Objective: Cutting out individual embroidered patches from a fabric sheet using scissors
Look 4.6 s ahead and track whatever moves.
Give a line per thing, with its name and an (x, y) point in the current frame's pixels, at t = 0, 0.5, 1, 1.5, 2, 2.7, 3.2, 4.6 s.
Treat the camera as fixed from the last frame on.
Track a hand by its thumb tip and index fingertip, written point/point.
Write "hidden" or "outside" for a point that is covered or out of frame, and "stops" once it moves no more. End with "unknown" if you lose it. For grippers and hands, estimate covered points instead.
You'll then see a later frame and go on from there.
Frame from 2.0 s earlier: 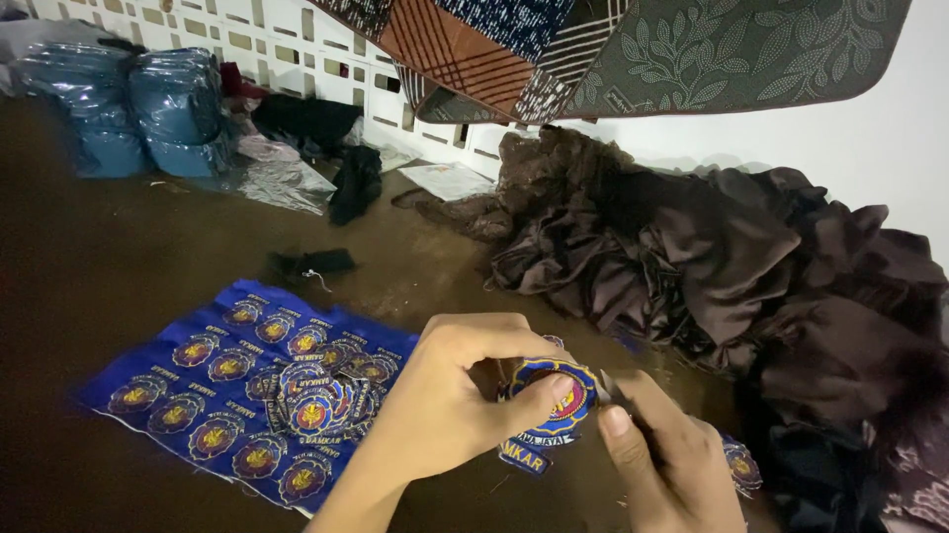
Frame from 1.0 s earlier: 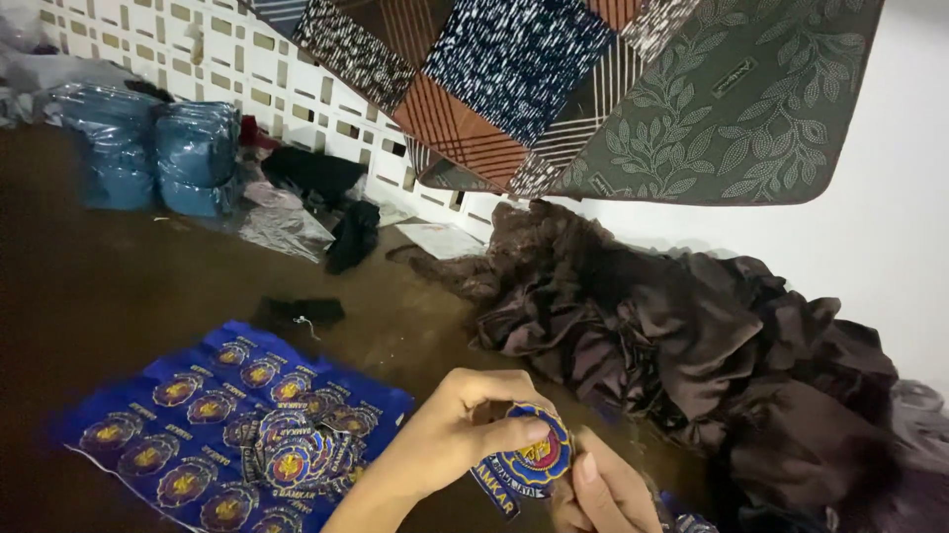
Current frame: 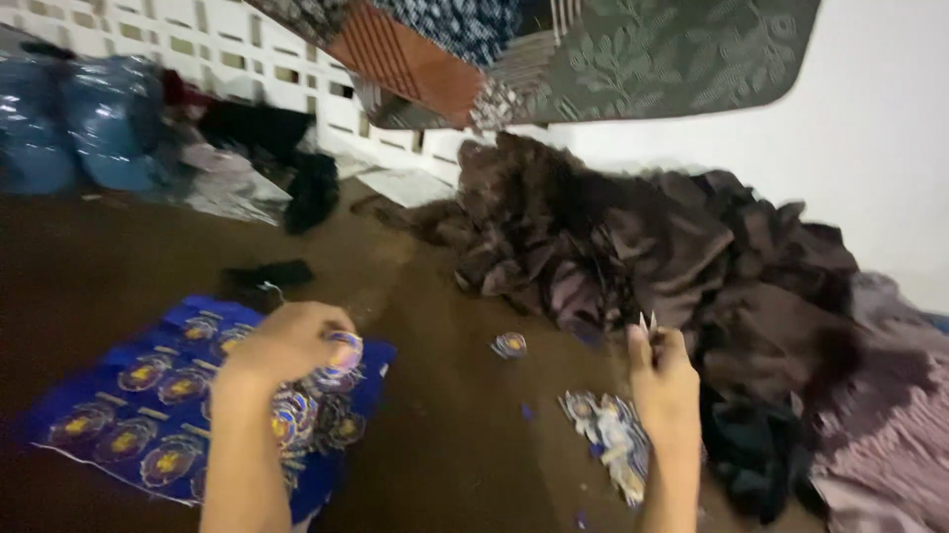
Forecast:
blue and gold embroidered patch: hidden (687, 436) (698, 448) (566, 394) (536, 418) (485, 367) (574, 385) (512, 408)
small thread snips: (648, 329) hidden hidden hidden (638, 409) (613, 451) (663, 453) (569, 394)
left hand: (330, 355)/(346, 339) (333, 360)/(324, 325) (446, 370)/(445, 337) (537, 371)/(533, 361) (529, 429)/(526, 362) (471, 389)/(475, 373) (558, 405)/(562, 391) (517, 402)/(528, 389)
right hand: (635, 337)/(647, 342) (619, 429)/(647, 431) (635, 422)/(641, 427) (596, 398)/(574, 386) (561, 406)/(574, 408) (548, 422)/(559, 376) (597, 431)/(592, 417) (546, 421)/(582, 395)

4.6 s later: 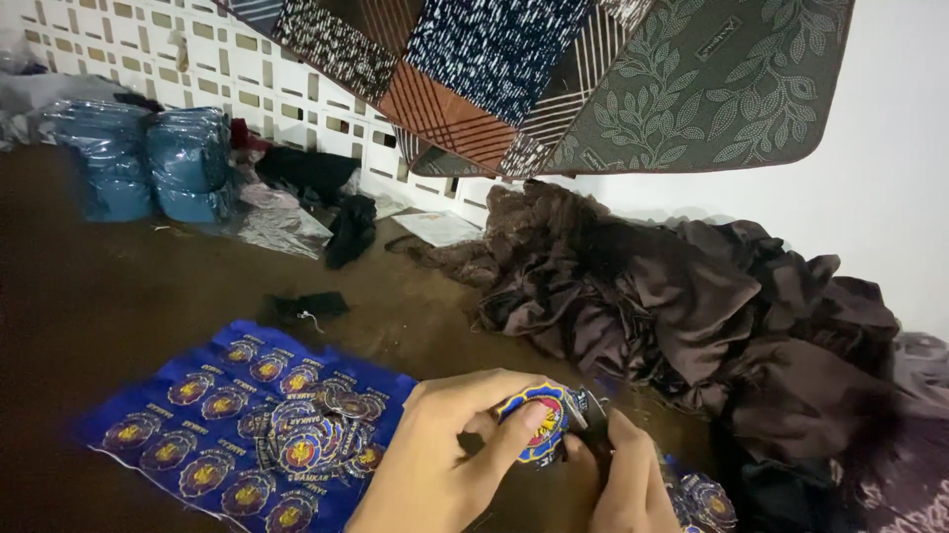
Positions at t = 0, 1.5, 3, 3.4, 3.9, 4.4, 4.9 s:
blue and gold embroidered patch: (537, 422) (546, 418) (550, 430) (604, 405) (600, 398) (592, 394) (585, 393)
small thread snips: (590, 420) (576, 427) (620, 473) (685, 467) (651, 483) (597, 457) (579, 443)
left hand: (542, 410)/(552, 403) (551, 408)/(557, 410) (562, 425)/(567, 417) (558, 435)/(567, 422) (559, 415)/(557, 409) (543, 406)/(539, 399) (545, 398)/(555, 403)
right hand: (567, 445)/(602, 422) (565, 440)/(588, 425) (569, 445)/(608, 420) (640, 434)/(624, 426) (609, 434)/(662, 424) (613, 464)/(595, 447) (559, 443)/(599, 441)

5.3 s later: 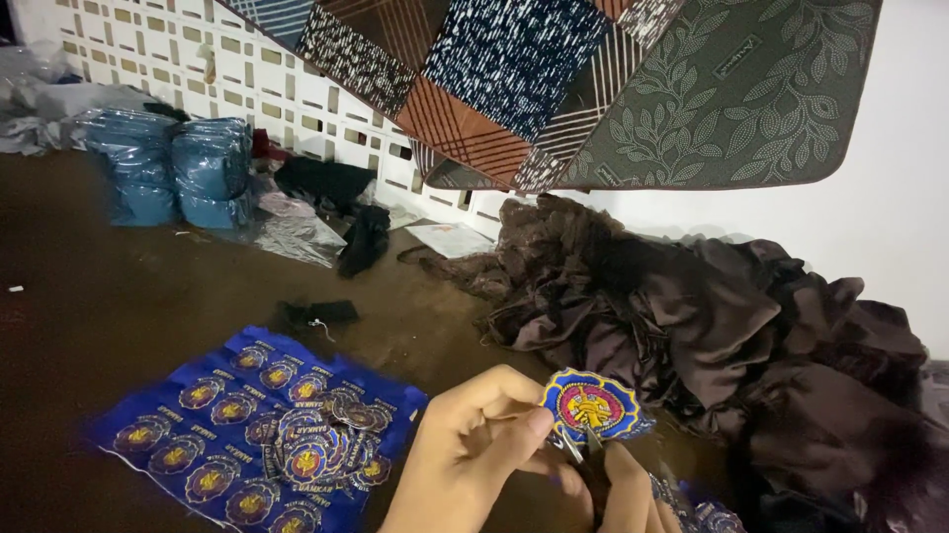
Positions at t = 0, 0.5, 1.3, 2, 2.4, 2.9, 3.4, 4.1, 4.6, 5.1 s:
blue and gold embroidered patch: (592, 409) (603, 415) (603, 411) (603, 413) (605, 405) (600, 409) (614, 423) (617, 419) (617, 419) (624, 426)
small thread snips: (590, 459) (604, 468) (604, 464) (608, 467) (606, 457) (604, 460) (615, 469) (604, 464) (609, 468) (614, 473)
left hand: (551, 418)/(558, 426) (557, 432)/(552, 442) (558, 436)/(550, 446) (558, 431)/(553, 439) (560, 434)/(554, 438) (559, 433)/(555, 438) (575, 448)/(561, 450) (568, 443)/(573, 444) (568, 443)/(569, 445) (573, 452)/(567, 453)
right hand: (566, 457)/(612, 455) (588, 481)/(618, 446) (594, 474)/(604, 450) (639, 455)/(618, 441) (601, 468)/(621, 448) (634, 440)/(607, 442) (616, 465)/(631, 447) (583, 465)/(622, 460) (588, 469)/(619, 457) (595, 464)/(628, 464)

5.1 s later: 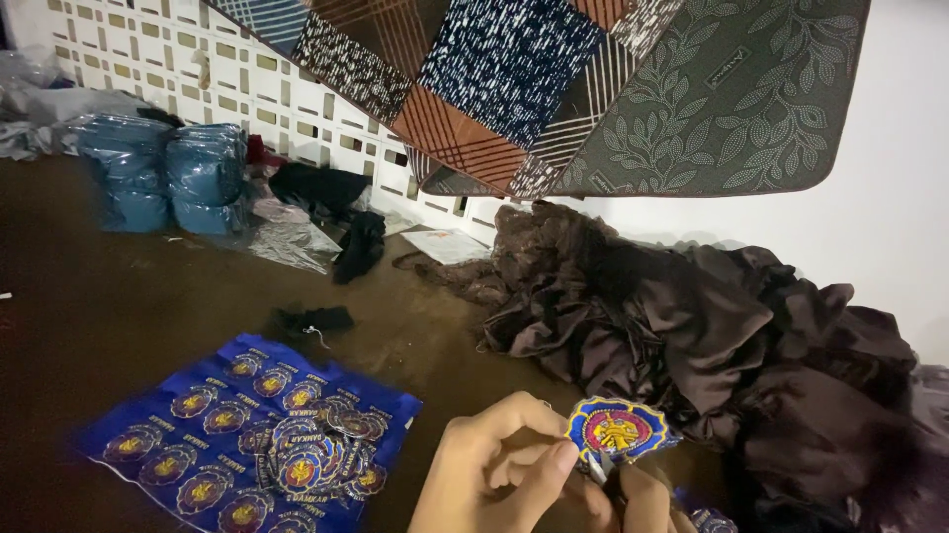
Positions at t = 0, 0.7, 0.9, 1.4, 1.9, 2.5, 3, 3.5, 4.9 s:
blue and gold embroidered patch: (617, 432) (603, 431) (609, 430) (612, 433) (619, 430) (605, 434) (613, 447) (616, 453) (591, 419)
small thread snips: (608, 480) (587, 472) (595, 476) (600, 477) (601, 472) (597, 477) (607, 487) (632, 490) (606, 451)
left hand: (567, 459)/(561, 460) (555, 452)/(558, 448) (560, 453)/(561, 457) (563, 454)/(552, 464) (568, 448)/(574, 437) (561, 440)/(570, 432) (560, 457)/(574, 448) (565, 463)/(564, 458) (554, 426)/(549, 437)
right hand: (589, 470)/(621, 470) (561, 464)/(601, 472) (567, 473)/(600, 468) (580, 479)/(607, 482) (572, 462)/(624, 476) (567, 481)/(611, 475) (580, 488)/(629, 484) (600, 497)/(628, 471) (594, 463)/(633, 431)

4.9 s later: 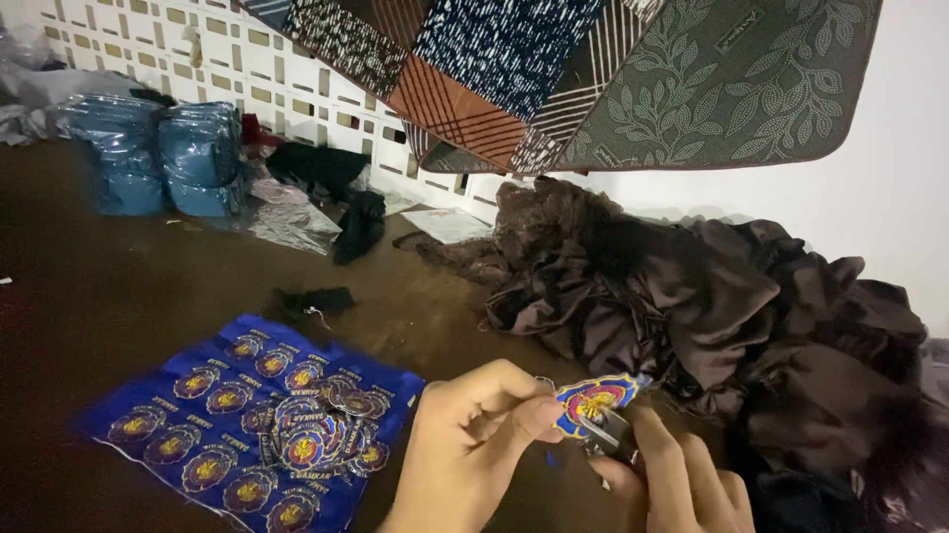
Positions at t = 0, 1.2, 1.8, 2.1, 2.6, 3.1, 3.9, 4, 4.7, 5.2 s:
blue and gold embroidered patch: (596, 403) (590, 427) (595, 430) (594, 436) (598, 442) (591, 428) (588, 436) (592, 450) (624, 446) (645, 433)
small thread snips: (611, 435) (605, 445) (628, 446) (616, 455) (638, 457) (656, 502) (636, 469) hidden hidden hidden
left hand: (558, 410)/(552, 421) (554, 411)/(567, 419) (553, 411)/(563, 412) (565, 419)/(570, 424) (564, 419)/(568, 425) (551, 404)/(555, 406) (549, 412)/(537, 397) (557, 424)/(555, 416) (565, 430)/(565, 413) (475, 431)/(477, 447)
right hand: (599, 448)/(639, 415) (586, 446)/(615, 444) (602, 448)/(653, 461) (586, 448)/(638, 448) (621, 463)/(655, 445) (652, 479)/(652, 499) (591, 483)/(637, 440) (619, 483)/(654, 429) (659, 476)/(627, 469) (671, 461)/(625, 462)

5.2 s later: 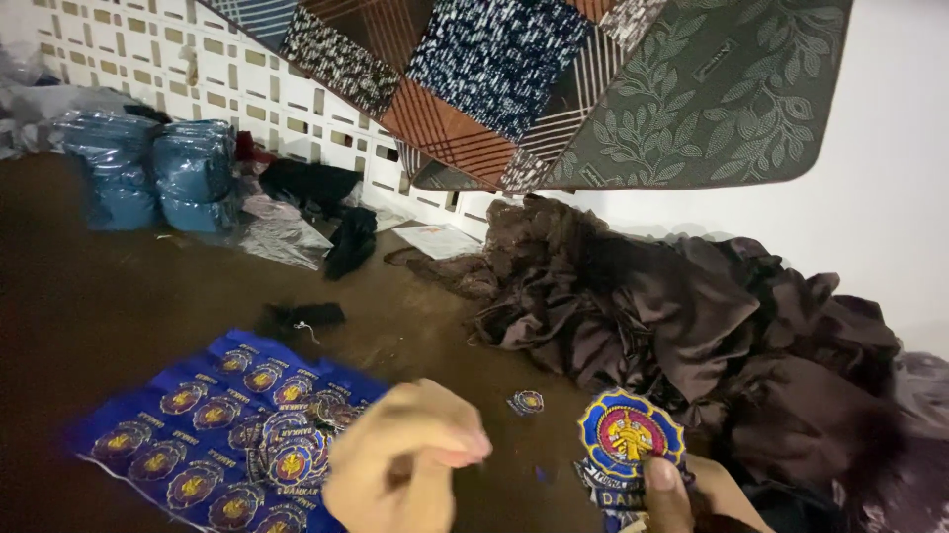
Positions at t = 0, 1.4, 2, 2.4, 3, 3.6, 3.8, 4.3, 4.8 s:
blue and gold embroidered patch: (629, 440) (565, 395) (567, 397) (569, 401) (563, 399) (561, 398) (563, 398) (571, 405) (572, 408)
left hand: (465, 433)/(467, 448) (540, 413)/(535, 422) (543, 420)/(534, 426) (543, 423)/(543, 428) (538, 422)/(536, 425) (538, 420)/(534, 424) (540, 420)/(536, 425) (545, 431)/(546, 428) (543, 416)/(544, 429)
right hand: (653, 466)/(609, 468) (580, 446)/(615, 431) (579, 455)/(616, 436) (564, 456)/(601, 434) (565, 452)/(608, 432) (571, 454)/(611, 431) (570, 453)/(610, 431) (563, 454)/(606, 428) (575, 448)/(596, 437)

